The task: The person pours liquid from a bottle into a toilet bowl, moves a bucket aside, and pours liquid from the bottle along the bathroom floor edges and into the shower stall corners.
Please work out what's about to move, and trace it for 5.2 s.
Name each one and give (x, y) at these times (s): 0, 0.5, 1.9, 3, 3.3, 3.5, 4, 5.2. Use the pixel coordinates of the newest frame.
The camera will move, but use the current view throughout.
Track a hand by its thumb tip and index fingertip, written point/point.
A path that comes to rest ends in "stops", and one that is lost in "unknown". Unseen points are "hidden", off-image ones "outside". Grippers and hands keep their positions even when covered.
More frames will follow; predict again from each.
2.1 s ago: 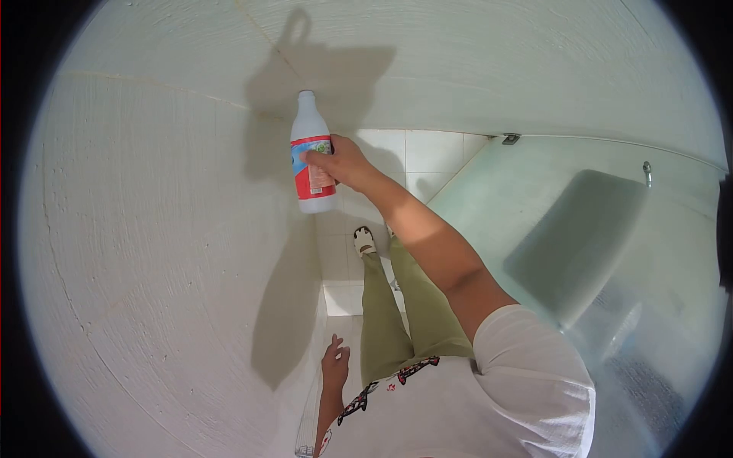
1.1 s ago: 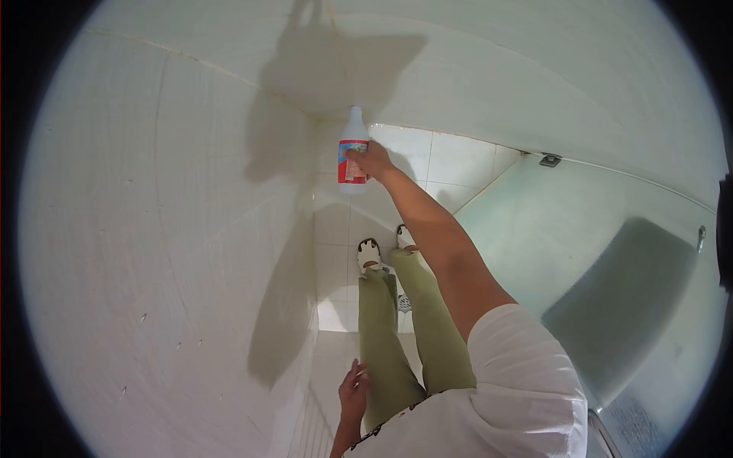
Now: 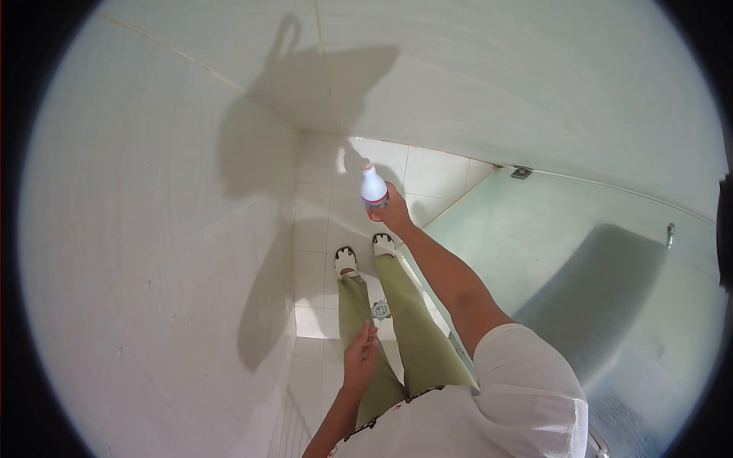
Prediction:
white bottle with red label: (374, 195) (376, 188) (336, 164) (504, 265) (507, 268) (508, 275) (495, 223) (448, 195)
left hand: (374, 340)/(367, 319) (368, 300)/(360, 279) (370, 283)/(360, 265) (361, 385)/(352, 358) (377, 383)/(372, 354) (368, 353)/(364, 318) (410, 242)/(420, 218) (417, 234)/(424, 210)
right hand: (368, 206)/(381, 182) (367, 194)/(380, 176) (328, 161)/(335, 162) (493, 269)/(511, 262) (499, 269)/(517, 259) (500, 279)/(517, 268) (487, 220)/(502, 225) (440, 189)/(457, 188)

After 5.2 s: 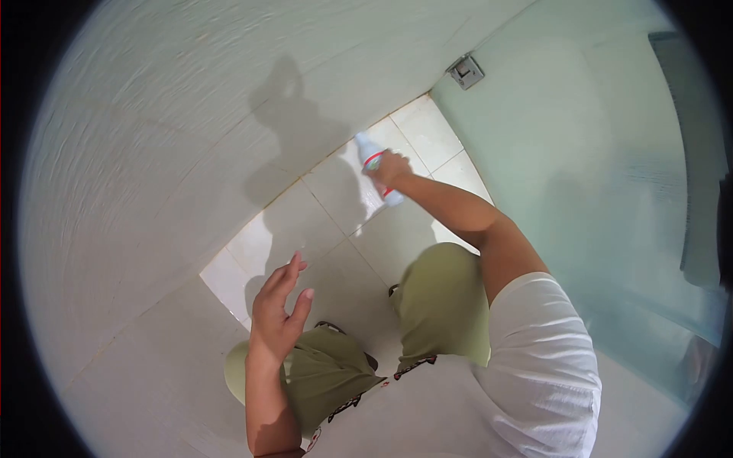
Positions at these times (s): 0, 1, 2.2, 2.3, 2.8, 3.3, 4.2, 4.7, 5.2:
white bottle with red label: (379, 171) (321, 213) (317, 229) (316, 233) (325, 210) (412, 145) (430, 139) (432, 130) (418, 145)
left hand: (307, 287)/(297, 249) (303, 312)/(296, 300) (292, 324)/(292, 317) (290, 320)/(290, 313) (295, 319)/(292, 305) (300, 316)/(294, 297) (297, 313)/(291, 294) (300, 322)/(294, 301) (297, 301)/(291, 277)
right hand: (363, 172)/(386, 155) (304, 216)/(332, 198) (300, 233)/(328, 210) (297, 238)/(326, 215) (310, 217)/(334, 194) (399, 148)/(419, 136) (417, 145)/(434, 131) (417, 127)/(429, 119) (402, 147)/(424, 134)

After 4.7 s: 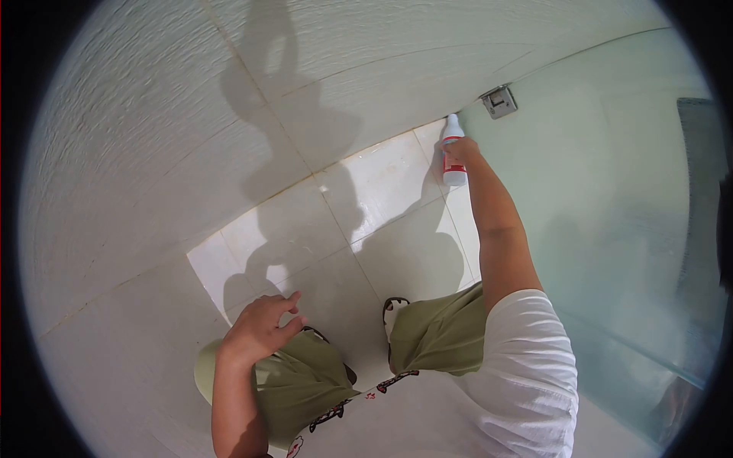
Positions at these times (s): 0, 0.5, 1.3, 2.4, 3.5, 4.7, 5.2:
white bottle with red label: (454, 152) (440, 163) (557, 147) (468, 160) (454, 158) (427, 167) (356, 202)
left hand: (302, 318)/(298, 295) (303, 295)/(298, 269) (309, 280)/(302, 277) (305, 286)/(303, 259) (294, 307)/(289, 286) (302, 302)/(296, 277) (294, 286)/(286, 261)
right hand: (440, 146)/(452, 141) (426, 162)/(448, 154) (549, 144)/(565, 126) (455, 154)/(466, 149) (441, 160)/(452, 155) (411, 168)/(424, 161) (343, 202)/(364, 189)

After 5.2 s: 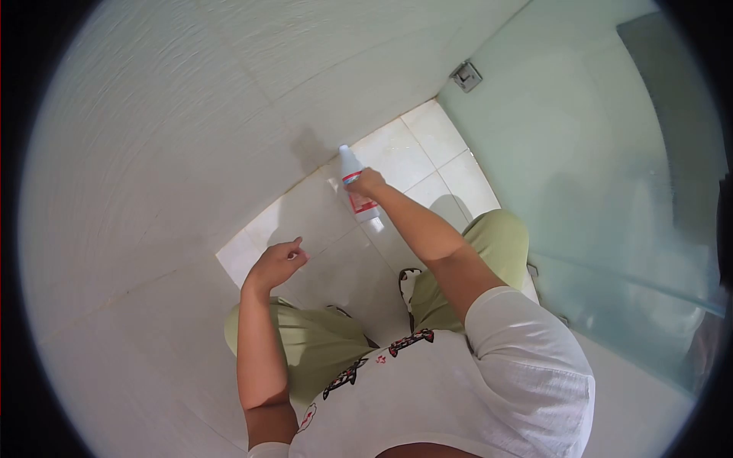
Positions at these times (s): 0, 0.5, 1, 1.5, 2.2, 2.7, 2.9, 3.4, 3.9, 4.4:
white bottle with red label: (357, 185) (336, 198) (322, 211) (421, 142) (457, 119) (684, 198) (705, 302) (661, 335) (504, 161) (466, 142)
left hand: (307, 252)/(300, 236) (295, 256)/(290, 240) (294, 266)/(290, 250) (301, 272)/(295, 253) (325, 256)/(324, 237) unknown
right hand: (346, 186)/(363, 174) (322, 197)/(337, 189) (308, 214)/(325, 202) (406, 139)/(423, 136) (445, 121)/(466, 109) (685, 214)/(683, 182) (704, 315)/(706, 292) (655, 347)/(667, 323) (501, 169)/(511, 149) (459, 151)/(475, 131)

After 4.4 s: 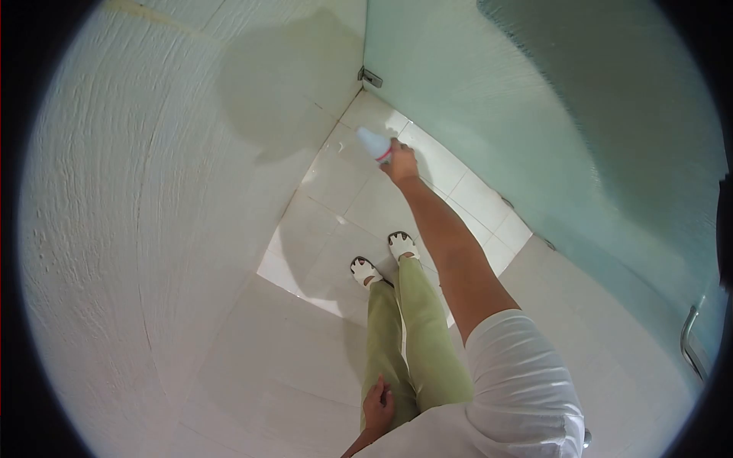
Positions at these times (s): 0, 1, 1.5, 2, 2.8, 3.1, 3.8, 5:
white bottle with red label: (386, 153) (375, 148) (394, 191) (386, 220) (356, 222) (322, 215) (360, 211) (309, 217)
left hand: (389, 390)/(381, 372) (379, 387)/(372, 369) (384, 391)/(377, 373) (385, 396)/(379, 380) (384, 396)/(378, 379) (379, 396)/(373, 379) (375, 394)/(368, 378) (372, 393)/(367, 377)
right hand: (382, 164)/(392, 138) (368, 157)/(381, 137) (392, 202)/(398, 177) (384, 231)/(387, 206) (356, 231)/(359, 208) (325, 225)/(326, 203) (362, 216)/(362, 200) (310, 228)/(313, 205)

